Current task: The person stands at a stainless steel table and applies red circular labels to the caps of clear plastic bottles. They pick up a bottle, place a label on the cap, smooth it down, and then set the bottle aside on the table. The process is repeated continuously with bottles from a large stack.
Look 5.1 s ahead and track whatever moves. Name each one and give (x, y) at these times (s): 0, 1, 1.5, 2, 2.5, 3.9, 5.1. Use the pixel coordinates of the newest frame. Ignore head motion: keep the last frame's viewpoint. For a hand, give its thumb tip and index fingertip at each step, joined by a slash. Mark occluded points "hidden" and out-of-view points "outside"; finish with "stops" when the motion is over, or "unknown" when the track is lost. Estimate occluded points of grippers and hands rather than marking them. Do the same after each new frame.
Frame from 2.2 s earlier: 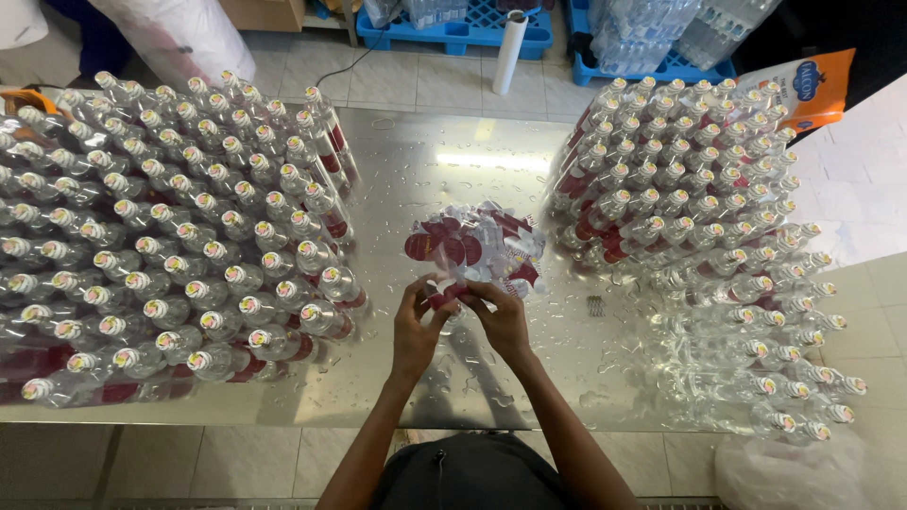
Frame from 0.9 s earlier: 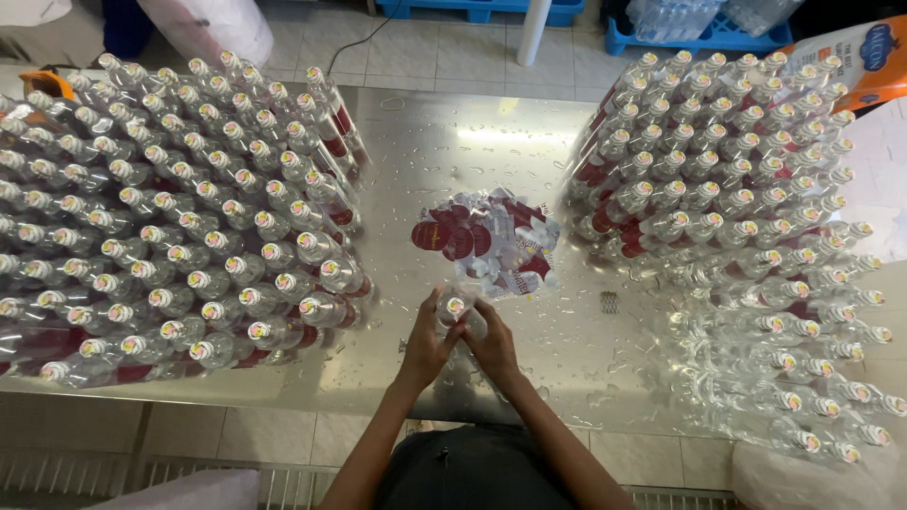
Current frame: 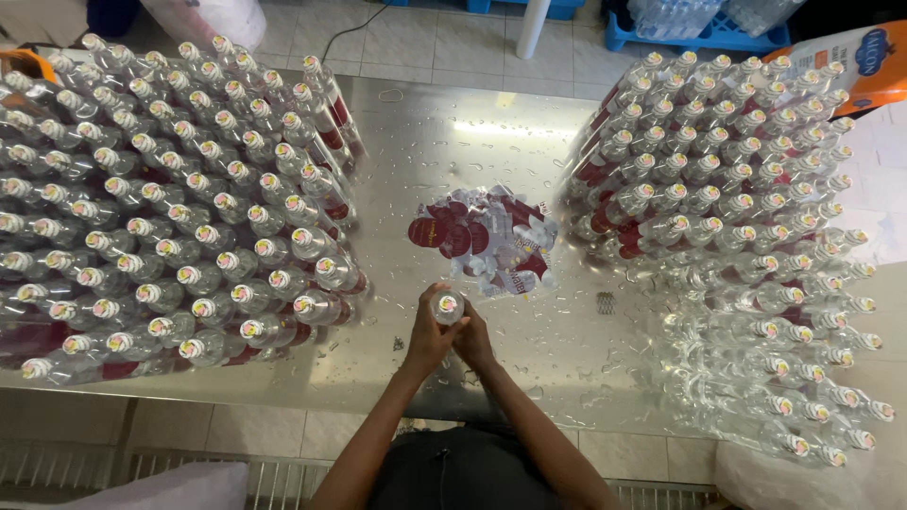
clear plastic bottle: (448, 310) (365, 244) (352, 241) stops
red and clear sleeve label: (448, 320) (374, 259) (361, 251) stops
clear plastic bottle: hidden hidden hidden hidden (794, 334) (470, 333) (470, 333)
red and clear sleeve label: hidden hidden (508, 249) (502, 276) (486, 315) (456, 335) (472, 303)
left hand: (470, 321)/(441, 284) (394, 357)/(360, 329) (427, 352)/(413, 322) (500, 307)/(504, 270) (489, 320)/(473, 307) (448, 335)/(433, 312) (476, 310)/(457, 293)
right hand: (437, 324)/(449, 291) (359, 263)/(369, 232) (484, 253)/(493, 243) (504, 305)/(499, 292) (742, 320)/(774, 318) (452, 353)/(471, 321) (488, 311)/(501, 287)

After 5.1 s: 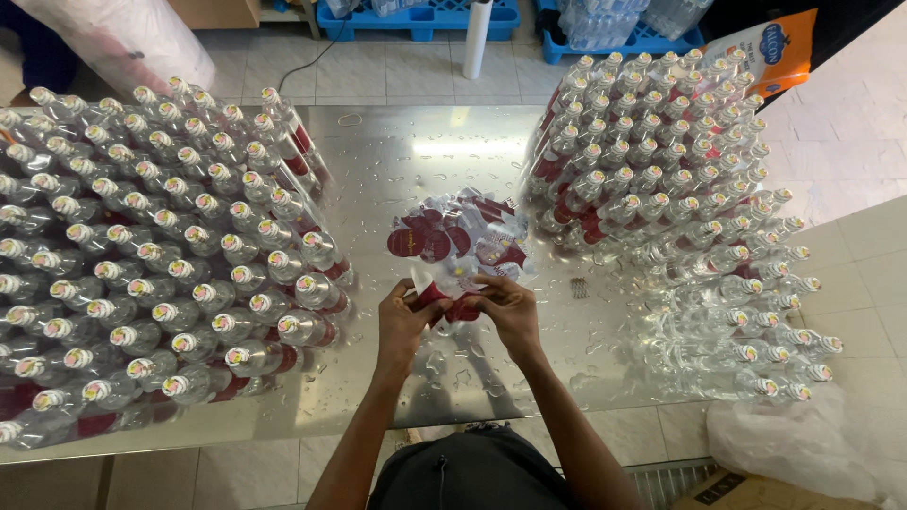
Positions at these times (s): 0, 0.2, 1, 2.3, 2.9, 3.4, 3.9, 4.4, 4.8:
clear plastic bottle: (327, 259) (327, 259) (327, 259) (327, 259) (327, 259) (327, 259) (338, 206) (340, 168) hidden
red and clear sleeve label: (336, 269) (336, 269) (336, 269) (336, 269) (336, 269) (340, 244) (344, 219) (348, 183) hidden
clear plastic bottle: (458, 282) (458, 282) (457, 293) (452, 324) (445, 325) (347, 278) (324, 231) (337, 197) hidden
red and clear sleeve label: (448, 296) (444, 290) (443, 291) (444, 335) (441, 333) (354, 290) (331, 245) (341, 212) hidden
left hand: (453, 301)/(432, 289) (453, 289)/(431, 283) (469, 298)/(436, 266) (468, 338)/(444, 305) (461, 335)/(438, 303) (391, 382)/(347, 352) (359, 398)/(333, 365) (375, 407)/(352, 379) (437, 407)/(429, 365)
right hand: (464, 302)/(473, 278) (466, 295)/(468, 275) (462, 300)/(465, 282) (445, 338)/(454, 313) (443, 338)/(452, 313) (352, 296)/(358, 269) (327, 250)/(345, 217) (337, 221)/(348, 178) (580, 398)/(585, 385)

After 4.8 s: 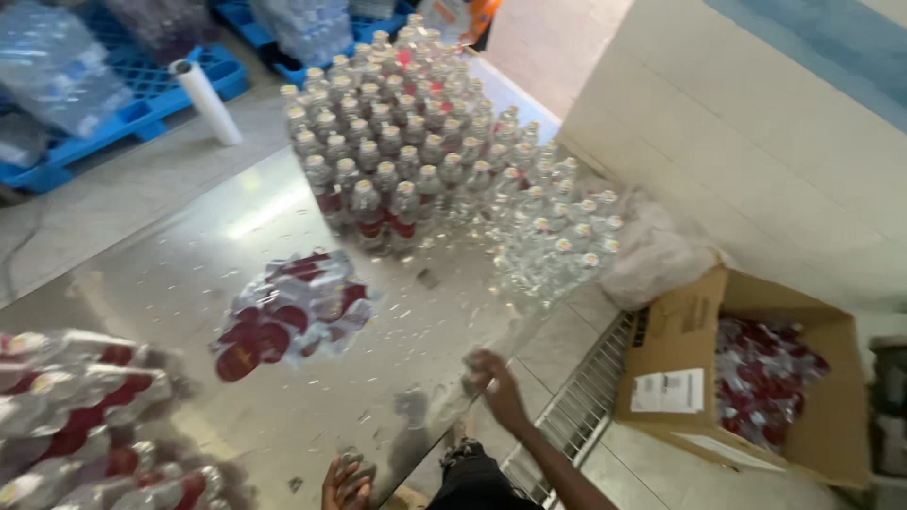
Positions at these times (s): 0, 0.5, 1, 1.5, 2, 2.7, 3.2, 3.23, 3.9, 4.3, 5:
clear plastic bottle: hidden (540, 267) (540, 267) (512, 280) (452, 330) (394, 349) stops
red and clear sleeve label: hidden hidden hidden hidden hidden hidden hidden hidden (256, 333) (243, 340) (274, 304)
clear plastic bottle: hidden (566, 279) (566, 279) (539, 300) (483, 336) (423, 330) (429, 322) (429, 322) (424, 325) (409, 329) (409, 329)
clear plastic bottle: hidden (562, 250) (562, 250) (532, 263) (465, 299) (411, 300) stops
clear plastic bottle: hidden (589, 266) (587, 266) (558, 285) (494, 310) (454, 309) (447, 270) stops
clear plastic bottle: hidden (594, 240) (588, 237) (558, 253) (483, 274) (453, 276) (439, 242) stops
left hand: (367, 482)/(334, 451) (541, 350)/(534, 336) (572, 323)/(569, 302) (570, 334)/(550, 307) (521, 359)/(500, 340) (464, 337)/(463, 331) (403, 397)/(412, 388) (379, 391)/(385, 382) (294, 338)/(251, 322) (282, 344)/(236, 341) (295, 310)/(283, 310)
right hand: (474, 372)/(471, 358) (651, 246)/(623, 235) (615, 239)/(593, 233) (567, 254)/(557, 250) (505, 267)/(486, 261) (464, 322)/(477, 282) (435, 296)/(459, 265) (437, 299)/(462, 267) (406, 352)/(428, 317) (410, 360)/(436, 335) (429, 382)/(424, 359)

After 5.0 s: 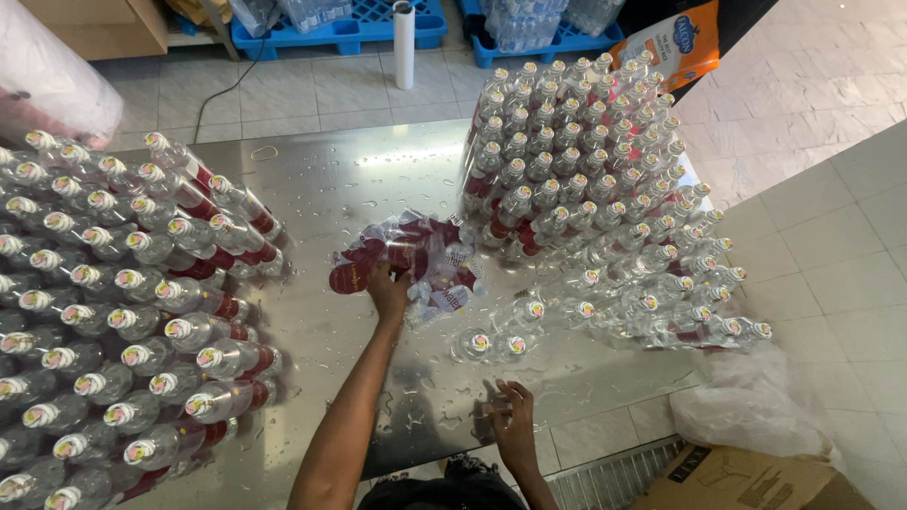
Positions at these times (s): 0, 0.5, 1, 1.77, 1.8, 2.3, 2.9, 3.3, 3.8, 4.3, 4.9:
clear plastic bottle: (471, 346) (471, 346) (471, 346) (473, 342) (472, 341) (415, 361) (400, 367) (400, 367) (395, 362) (400, 371) (398, 372)
red and clear sleeve label: (398, 256) (388, 277) (372, 363) (403, 369) (401, 367) (349, 348) (379, 347) (386, 339) (386, 355) (407, 379) (401, 383)
left hand: (411, 270)/(401, 265) (393, 300)/(387, 290) (324, 374)/(289, 343) (415, 368)/(386, 341) (413, 366)/(385, 341) (368, 347)/(347, 339) (414, 345)/(382, 326) (413, 349)/(372, 316) (412, 361)/(377, 326) (418, 376)/(386, 339) (428, 389)/(377, 343)
right hand: (491, 405)/(497, 381) (451, 393)/(429, 392) (381, 384)/(397, 351) (455, 358)/(483, 319) (451, 357)/(477, 316) (397, 380)/(403, 349) (390, 364)/(395, 335) (405, 350)/(409, 331) (409, 366)/(407, 347) (407, 382)/(413, 352) (389, 387)/(400, 345)

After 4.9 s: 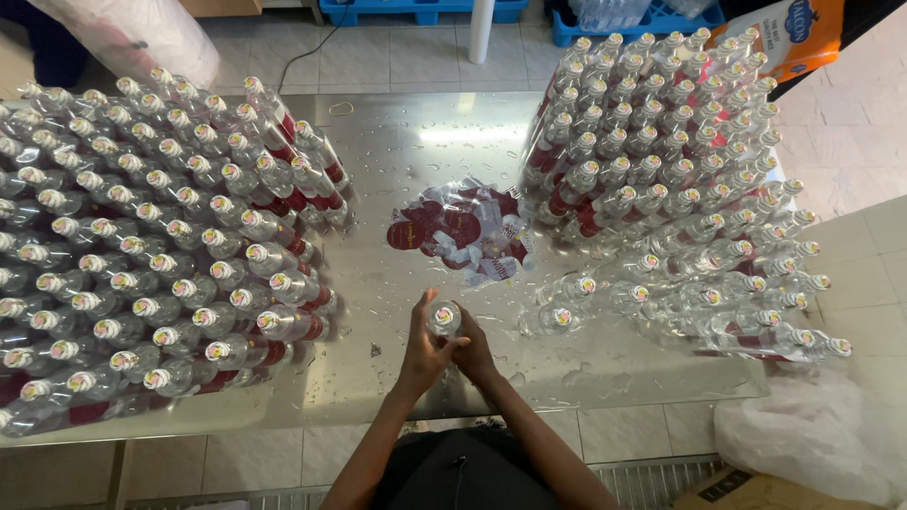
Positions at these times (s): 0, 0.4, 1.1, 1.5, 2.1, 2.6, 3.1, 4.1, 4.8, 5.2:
clear plastic bottle: (445, 322) (443, 320) (344, 242) (313, 224) stops
red and clear sleeve label: (446, 333) (445, 331) (356, 259) (325, 237) stops
clear plastic bottle: (547, 322) (547, 322) (547, 322) (547, 322) (547, 322) (547, 322) (466, 304) (436, 307) stops
red and clear sleeve label: hidden hidden hidden (468, 226) (474, 223) (459, 286) (426, 326) (427, 318) (421, 304) (430, 281)
left hand: (472, 341)/(430, 290) (460, 330)/(438, 295) (373, 310)/(310, 278) (354, 393)/(325, 363) (429, 300)/(420, 279) (453, 298)/(439, 278) (431, 334)/(413, 312) (428, 313)/(403, 284) (430, 299)/(405, 278) (444, 300)/(404, 264)
right hand: (435, 336)/(449, 299) (433, 330)/(445, 302) (322, 267)/(353, 236) (459, 239)/(475, 222) (493, 245)/(482, 247) (531, 336)/(572, 328) (445, 319)/(480, 284) (441, 323)/(454, 301) (435, 311)/(444, 274) (448, 285)/(451, 264)

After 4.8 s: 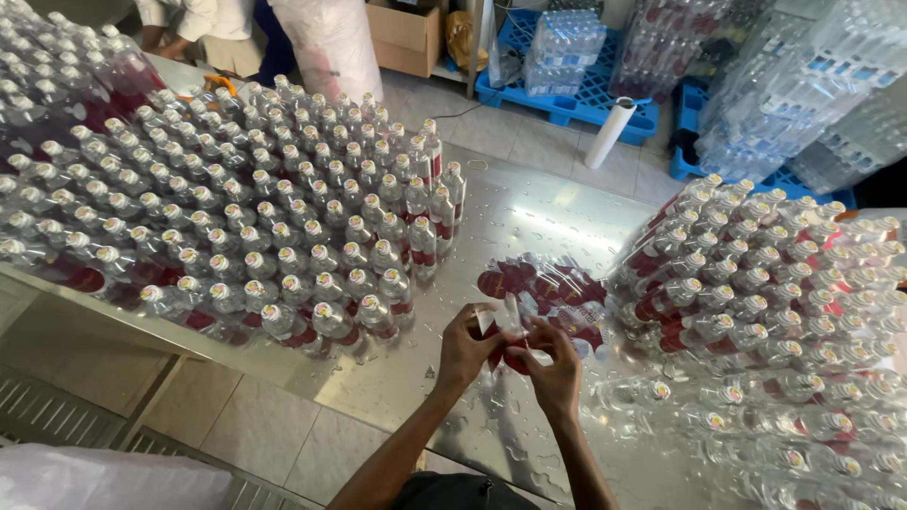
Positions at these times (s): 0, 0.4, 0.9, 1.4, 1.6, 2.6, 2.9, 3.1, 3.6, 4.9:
clear plastic bottle: (510, 347) (510, 347) (526, 335) (525, 338) (519, 351) (499, 330) (437, 282) (420, 268) stops
red and clear sleeve label: (506, 336) (517, 321) (523, 329) (521, 349) (516, 366) (496, 347) (436, 301) (431, 295) (419, 281) (419, 281)
clear plastic bottle: (632, 392) (632, 392) (632, 392) (632, 392) (632, 392) (632, 392) (632, 392) (632, 392) (632, 392) (520, 359)
red and clear sleeve label: hidden hidden hidden hidden hidden hidden hidden hidden (555, 288) (472, 356)
left hand: (514, 335)/(498, 309) (526, 341)/(499, 299) (520, 335)/(520, 314) (509, 350)/(512, 321) (500, 361)/(508, 327) (511, 346)/(502, 309) (452, 338)/(415, 298) (425, 369)/(397, 333) (564, 301)/(572, 293) (480, 373)/(460, 356)
right hand: (512, 349)/(532, 320) (530, 331)/(539, 315) (531, 341)/(543, 322) (504, 359)/(538, 330) (501, 367)/(528, 343) (481, 344)/(497, 327) (419, 300)/(449, 278) (427, 300)/(447, 272) (614, 485)/(618, 475) (502, 375)/(537, 349)

